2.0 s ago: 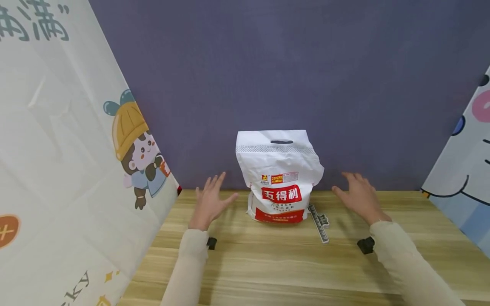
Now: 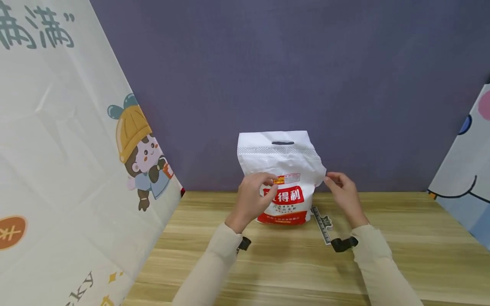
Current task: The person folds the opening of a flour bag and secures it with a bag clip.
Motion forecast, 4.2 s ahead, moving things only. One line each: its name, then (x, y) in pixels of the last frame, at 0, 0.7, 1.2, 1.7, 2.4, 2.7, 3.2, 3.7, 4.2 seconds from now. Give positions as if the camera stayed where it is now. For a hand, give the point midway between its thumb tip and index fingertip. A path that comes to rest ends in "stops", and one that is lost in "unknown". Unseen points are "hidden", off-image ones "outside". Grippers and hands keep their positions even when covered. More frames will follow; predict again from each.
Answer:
left hand: (280, 183) (285, 173) (290, 161) (292, 152) (302, 140) (300, 137) stops

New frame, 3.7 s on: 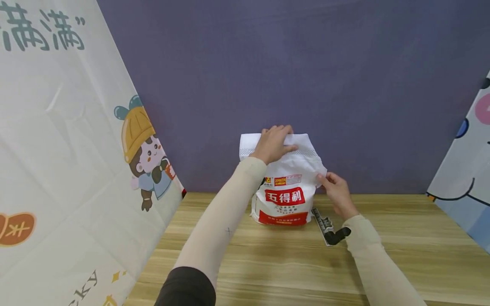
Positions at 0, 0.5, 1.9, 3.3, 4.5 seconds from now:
left hand: (298, 141) (298, 139) (298, 136) (311, 140) (308, 151)

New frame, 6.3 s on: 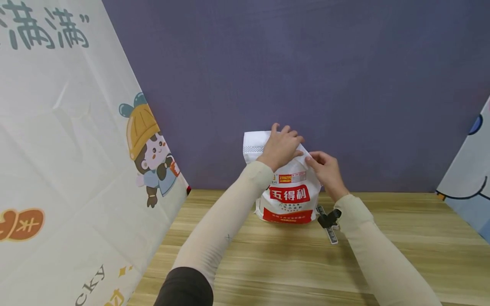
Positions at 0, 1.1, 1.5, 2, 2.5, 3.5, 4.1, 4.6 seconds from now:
right hand: (309, 155) (315, 163) (318, 168) (322, 173) (324, 176) (327, 180) (328, 182) (333, 186)

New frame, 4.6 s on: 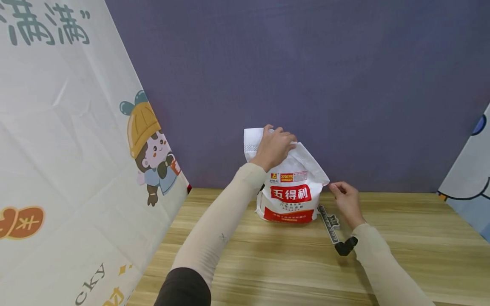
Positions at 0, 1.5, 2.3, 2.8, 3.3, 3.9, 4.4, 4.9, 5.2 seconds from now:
metal bag clip: (330, 224) (330, 224) (334, 223) (336, 218) (345, 198) (349, 183) (342, 172) (335, 164) (330, 160)
right hand: (335, 186) (339, 222) (343, 221) (344, 216) (357, 200) (362, 182) (355, 170) (348, 162) (343, 158)

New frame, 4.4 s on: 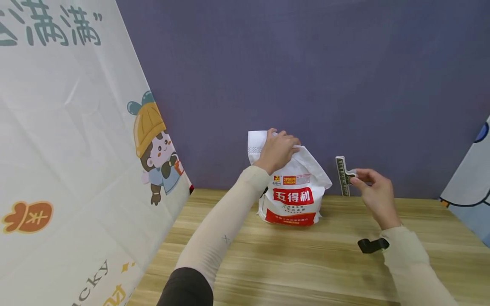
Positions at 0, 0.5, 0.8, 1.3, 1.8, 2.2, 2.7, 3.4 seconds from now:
metal bag clip: (344, 176) (337, 168) (333, 164) (330, 163) (328, 165) (323, 165) (320, 166) (317, 168)
right hand: (357, 175) (350, 166) (346, 163) (343, 160) (339, 159) (335, 159) (330, 161) (327, 162)

